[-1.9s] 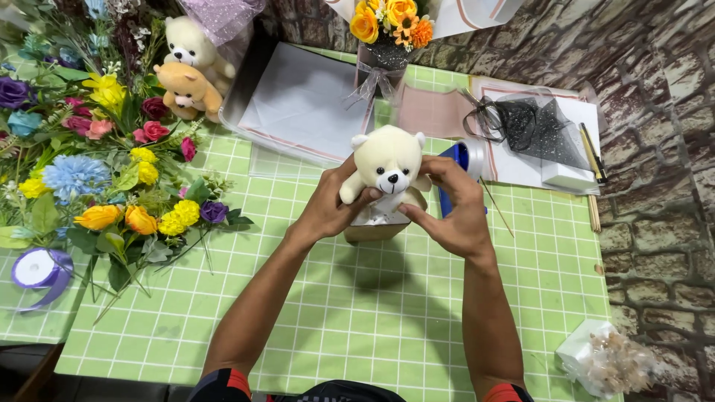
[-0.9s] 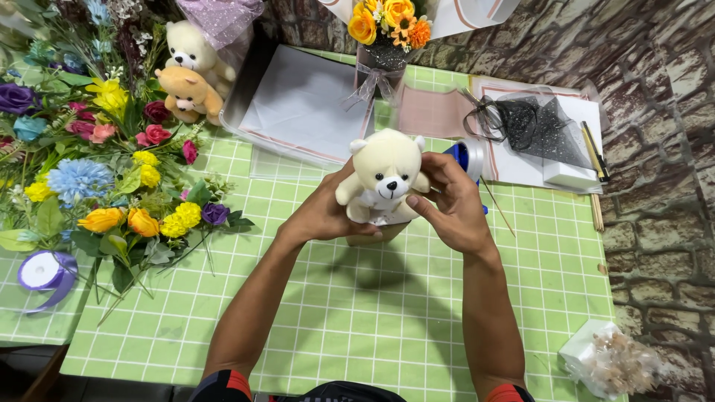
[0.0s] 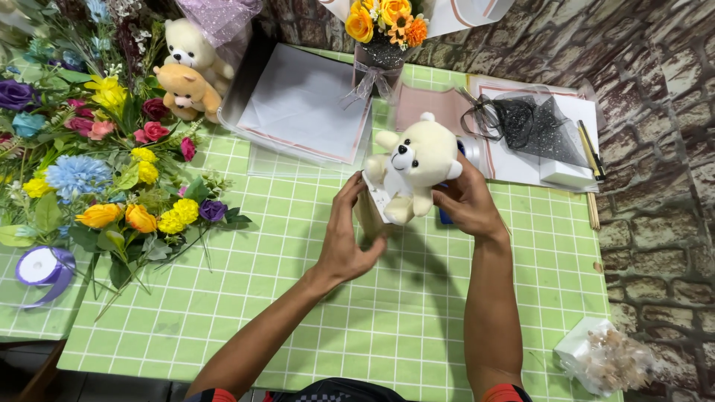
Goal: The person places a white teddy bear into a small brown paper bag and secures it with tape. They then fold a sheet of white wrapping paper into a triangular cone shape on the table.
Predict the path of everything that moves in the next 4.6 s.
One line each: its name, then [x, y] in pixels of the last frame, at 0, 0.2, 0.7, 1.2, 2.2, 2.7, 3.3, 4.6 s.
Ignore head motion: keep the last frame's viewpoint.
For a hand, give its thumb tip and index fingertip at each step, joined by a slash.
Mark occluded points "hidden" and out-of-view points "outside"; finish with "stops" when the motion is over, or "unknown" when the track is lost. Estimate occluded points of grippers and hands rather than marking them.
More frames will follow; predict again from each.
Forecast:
white teddy bear: [413, 168] [412, 187] [398, 184] [394, 171] [387, 171] [384, 168] [383, 169] [380, 164]
left hand: [382, 234]/[363, 184] [406, 235]/[371, 174] [378, 231]/[367, 155] [382, 193]/[374, 169] [377, 190]/[373, 177] [372, 187]/[369, 176] [376, 188]/[371, 174] [372, 180]/[364, 181]
right hand: [424, 192]/[425, 155] [400, 222]/[416, 143] [393, 207]/[403, 167] [393, 195]/[402, 164] [388, 190]/[397, 164] [384, 192]/[394, 168] [385, 187]/[397, 158] [498, 211]/[494, 209]

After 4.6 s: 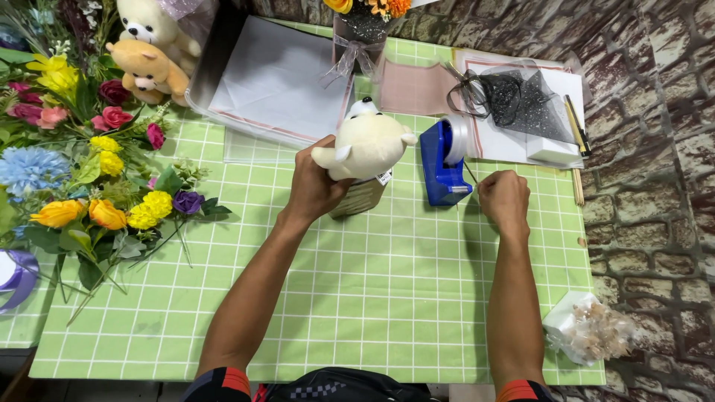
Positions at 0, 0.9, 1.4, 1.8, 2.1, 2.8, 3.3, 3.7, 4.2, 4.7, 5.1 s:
thin wooden skewer: [473, 176] [428, 151] [416, 168] [417, 170] [414, 170] [394, 160] [387, 158] [388, 159] [383, 163] [379, 165] [381, 169]
left hand: [357, 164]/[348, 165] [355, 165]/[347, 163] [354, 166]/[350, 161] [354, 176]/[352, 151] [357, 175]/[353, 155] [363, 177]/[354, 154] [369, 197]/[361, 142] [362, 197]/[358, 146] [360, 199]/[357, 155] stops
right hand: [485, 191]/[480, 189] [396, 167]/[464, 128] [388, 172]/[447, 154] [389, 170]/[449, 164] [391, 173]/[449, 165] [382, 167]/[414, 148] [385, 149]/[407, 123] [383, 154]/[411, 131] [385, 155]/[389, 142] [384, 156]/[384, 154] [390, 161]/[386, 163]

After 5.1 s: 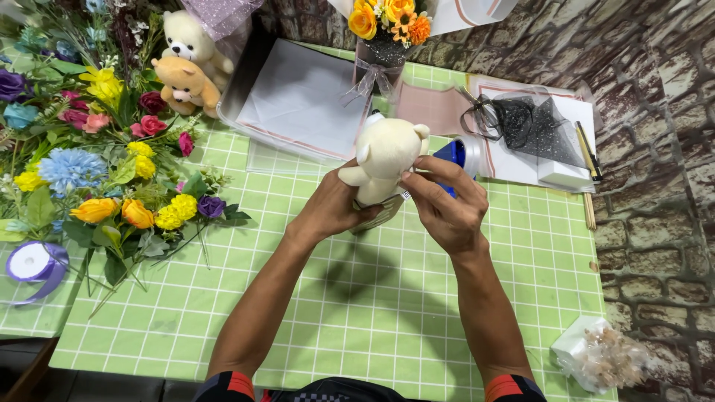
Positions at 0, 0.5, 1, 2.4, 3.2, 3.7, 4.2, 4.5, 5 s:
white teddy bear: [384, 157] [387, 160] [387, 155] [407, 137] [405, 144] [406, 148] [407, 153] [410, 156] [413, 148]
small brown paper bag: [379, 216] [380, 217] [380, 214] [392, 215] [395, 215] [396, 216] [398, 220] [403, 220] [394, 216]
left hand: [375, 211]/[375, 168] [376, 211]/[378, 168] [379, 207]/[380, 164] [398, 194]/[384, 148] [387, 171]/[385, 161] [389, 167]/[386, 166] [386, 169]/[388, 159] [387, 176]/[389, 164] [378, 171]/[373, 148]
right hand: [407, 173]/[403, 175] [413, 177]/[408, 184] [411, 172]/[407, 179] [405, 192]/[419, 145] [410, 167]/[411, 152] [420, 164]/[416, 151] [416, 169]/[415, 159] [420, 168]/[414, 165] [399, 203]/[419, 153]

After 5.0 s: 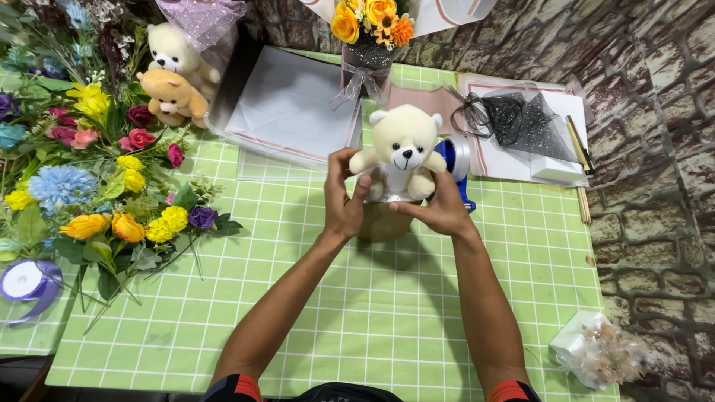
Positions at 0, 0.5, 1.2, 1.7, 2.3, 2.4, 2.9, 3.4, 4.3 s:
white teddy bear: [401, 152] [394, 124] [424, 158] [432, 146] [434, 122] [440, 117] [407, 111] [393, 123] [379, 147]
small brown paper bag: [385, 221] [376, 210] [390, 238] [387, 214] [390, 189] [389, 191] [383, 199] [373, 196] [370, 202]
thin wooden skewer: hidden [407, 174] [430, 191] hidden hidden hidden hidden hidden hidden
left hand: [366, 177]/[361, 154] [401, 218]/[358, 133] [394, 256]/[402, 192] [402, 235]/[390, 163] [407, 214]/[367, 152] [401, 209]/[357, 145] [390, 198]/[368, 131] [369, 199]/[354, 142] [359, 212]/[352, 168]
right hand: [390, 208]/[408, 156] [426, 172]/[424, 160] [445, 173]/[461, 173] [400, 188]/[472, 136] [378, 205]/[426, 146] [397, 194]/[431, 140] [396, 187]/[431, 130] [388, 197]/[419, 136] [391, 208]/[409, 154]

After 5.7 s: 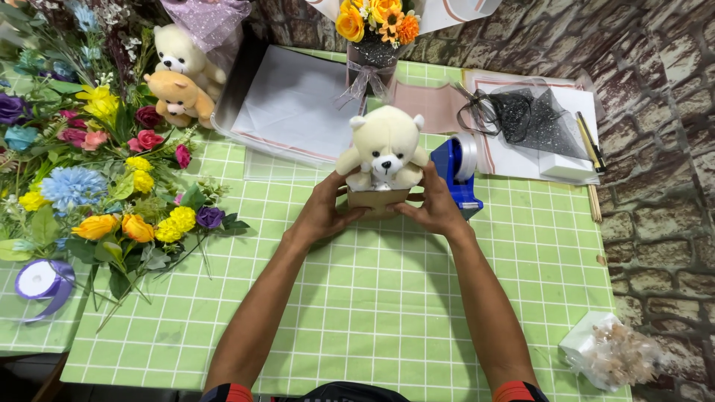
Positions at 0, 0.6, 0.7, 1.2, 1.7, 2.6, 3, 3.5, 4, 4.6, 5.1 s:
white teddy bear: [383, 147] [367, 153] [366, 153] [362, 152] [362, 146] [364, 150] [366, 154] [363, 146] [196, 78] [190, 91] [194, 81]
small brown paper bag: [378, 203] [364, 209] [365, 210] [363, 208] [362, 205] [362, 208] [363, 207] [360, 201] [237, 150] [239, 154] [244, 152]
left hand: [366, 210]/[360, 164] [356, 219]/[339, 167] [358, 220]/[347, 177] [358, 223]/[348, 183] [356, 219]/[346, 183] [358, 219]/[349, 185] [357, 220]/[348, 183] [354, 210]/[345, 173] [239, 163]/[205, 142] [240, 163]/[183, 135] [235, 151]/[195, 129]
right hand: [395, 205]/[411, 154] [397, 231]/[400, 165] [393, 226]/[387, 175] [427, 222]/[422, 175] [485, 172]/[478, 167] [444, 182]/[487, 150] [449, 166]/[492, 136] [402, 189]/[412, 185] [381, 212]/[382, 207] stops

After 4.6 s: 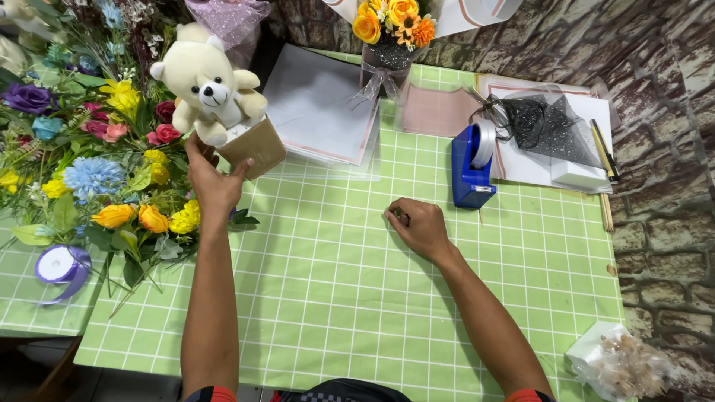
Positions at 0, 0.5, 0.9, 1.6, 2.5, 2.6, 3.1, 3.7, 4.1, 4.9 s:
white teddy bear: [209, 87] [214, 77] [269, 92] [293, 104] [273, 132] stops
small brown paper bag: [254, 150] [259, 148] [283, 175] [296, 188] [263, 195] [262, 196] [271, 197] stops
white wrapping paper sheet with pink border: [542, 137] [542, 137] [542, 137] [542, 137] [542, 137] [542, 137] [542, 137] [542, 137] [544, 131] [545, 119]
left hand: [254, 159]/[200, 129] [249, 147]/[213, 124] [268, 161]/[253, 138] [281, 173]/[265, 115] [248, 178]/[243, 142] [248, 178]/[244, 142] [251, 181]/[247, 140] [406, 221]/[404, 219] [395, 212]/[390, 216] [397, 213]/[389, 218]
right hand: [388, 214]/[390, 212] [388, 214]/[390, 213] [388, 213]/[390, 213] [388, 213]/[391, 212] [385, 214]/[388, 213] [385, 214]/[388, 212] [394, 212]/[397, 212] [546, 158]/[539, 153] [511, 170]/[507, 167] [587, 121]/[587, 131]

